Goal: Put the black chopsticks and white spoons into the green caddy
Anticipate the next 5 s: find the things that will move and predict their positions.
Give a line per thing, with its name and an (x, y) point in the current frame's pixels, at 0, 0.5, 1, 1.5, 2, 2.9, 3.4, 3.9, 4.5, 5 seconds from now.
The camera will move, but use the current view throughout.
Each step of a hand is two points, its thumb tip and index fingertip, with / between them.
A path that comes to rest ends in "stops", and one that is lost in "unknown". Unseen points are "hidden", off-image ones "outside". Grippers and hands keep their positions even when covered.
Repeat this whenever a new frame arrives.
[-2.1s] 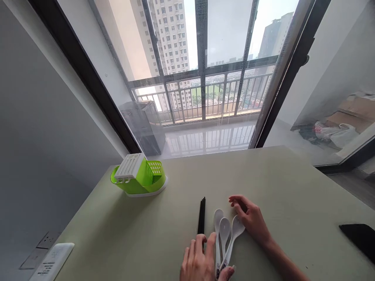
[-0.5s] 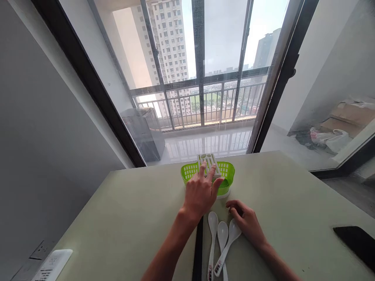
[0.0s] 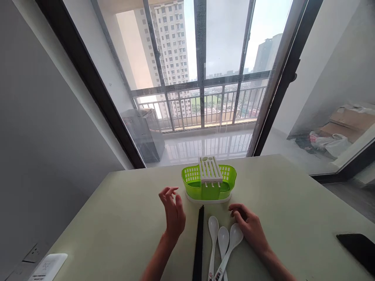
left hand: (176, 195)/(179, 189) (188, 213)/(184, 223) (189, 216)/(187, 225) (190, 217)/(189, 225) (190, 216)/(188, 225) (191, 219)/(189, 227) (190, 219)/(188, 227) (190, 219)/(188, 228) (188, 216)/(186, 226) (180, 237)/(178, 251)
right hand: (234, 211)/(230, 210) (239, 211)/(238, 217) (243, 211)/(247, 220) (246, 210)/(252, 220) (243, 210)/(248, 221) (242, 212)/(243, 220) (240, 213)/(241, 221) (237, 215)/(238, 223) (236, 213)/(238, 221) (235, 212)/(234, 214)

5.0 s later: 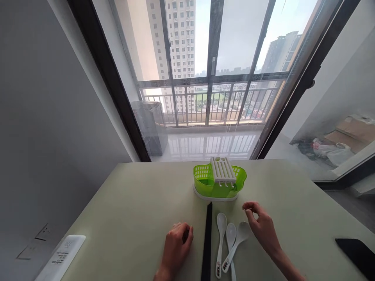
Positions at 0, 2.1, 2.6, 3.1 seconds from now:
right hand: (246, 209)/(243, 210) (216, 236)/(215, 238) (218, 237)/(216, 236) unknown

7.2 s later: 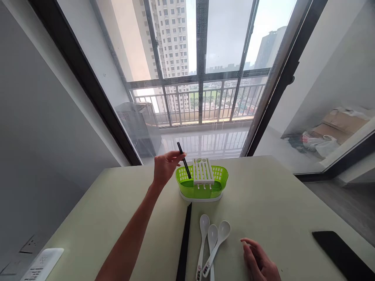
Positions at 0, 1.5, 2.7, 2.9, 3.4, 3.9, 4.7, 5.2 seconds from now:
pair of black chopsticks: (184, 160) (191, 165) stops
pair of black chopsticks: hidden hidden (184, 244) (181, 246) (169, 255) (165, 253) (186, 255) (182, 253)
left hand: (186, 155)/(184, 154) (192, 158)/(194, 159) (186, 233)/(181, 233) (185, 235)/(180, 234) (170, 247)/(169, 248) (165, 251)/(167, 258) (178, 244)/(180, 240) (175, 247)/(175, 245)
right hand: (245, 246)/(241, 245) (245, 245)/(239, 250) (245, 246)/(240, 249) (246, 246)/(240, 250) (246, 250)/(240, 251) (245, 253)/(240, 252) outside outside

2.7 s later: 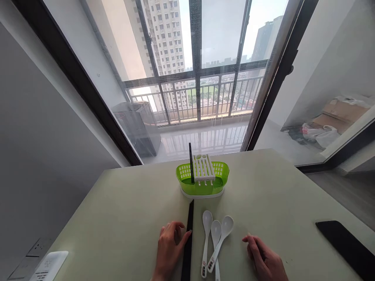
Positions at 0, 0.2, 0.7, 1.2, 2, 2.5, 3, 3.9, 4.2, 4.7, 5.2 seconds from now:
pair of black chopsticks: (187, 242) (185, 244) (173, 252) (169, 250) (190, 250) (186, 249) stops
left hand: (189, 231)/(184, 231) (188, 232)/(183, 232) (174, 245)/(173, 247) (169, 249)/(171, 256) (181, 242)/(183, 238) (179, 245)/(178, 243) (180, 246)/(179, 244) (182, 246)/(183, 245) (181, 247)/(181, 245) (180, 248)/(178, 245) (181, 246)/(180, 242)
right hand: (249, 240)/(244, 244) (250, 241)/(244, 244) (250, 245)/(244, 245) (249, 248)/(244, 247) outside (217, 280)/outside (218, 273)/outside stops

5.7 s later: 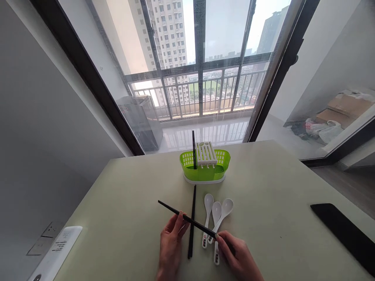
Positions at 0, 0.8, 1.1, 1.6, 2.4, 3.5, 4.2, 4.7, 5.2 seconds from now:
pair of black chopsticks: (188, 219) (180, 145) (188, 149) (190, 149) stops
pair of black chopsticks: (192, 222) (192, 222) (192, 222) (192, 222) (192, 222) (168, 210) (194, 202) (201, 203) (200, 204)
left hand: (182, 216)/(183, 215) (182, 145)/(181, 144) (191, 147)/(189, 147) (192, 148)/(191, 146) (169, 168)/(173, 170) (178, 200)/(179, 201) (192, 189)/(192, 190) (197, 192)/(198, 193) (194, 193)/(196, 192)
right hand: (217, 240)/(215, 247) (216, 240)/(212, 241) (216, 239)/(212, 241) (215, 238)/(212, 242) (215, 238)/(212, 243) (214, 238)/(211, 242) (216, 237)/(212, 241) (219, 235)/(212, 235) (218, 236)/(210, 231)

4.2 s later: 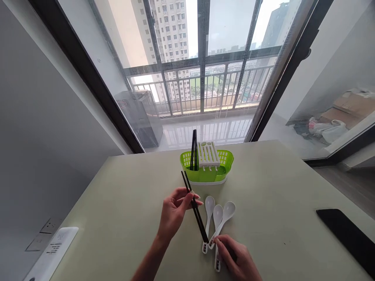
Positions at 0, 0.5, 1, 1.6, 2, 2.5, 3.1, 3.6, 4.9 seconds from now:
pair of black chopsticks: (195, 208) (202, 208) (201, 208) (201, 210) (156, 157) (186, 149) (189, 150) (192, 152) (192, 152)
white soup spoon: (209, 219) (209, 219) (209, 219) (209, 219) (209, 219) (209, 219) (209, 219) (209, 219) (201, 215)
left hand: (194, 194)/(193, 195) (198, 197)/(200, 196) (195, 198)/(197, 195) (193, 196)/(195, 198) (149, 150)/(150, 151) (188, 142)/(186, 142) (192, 143)/(190, 144) (170, 154)/(169, 154) (201, 193)/(201, 196)
right hand: (218, 244)/(213, 247) (222, 242)/(213, 241) (220, 243)/(211, 237) (219, 244)/(211, 239) (219, 246)/(212, 246) stops

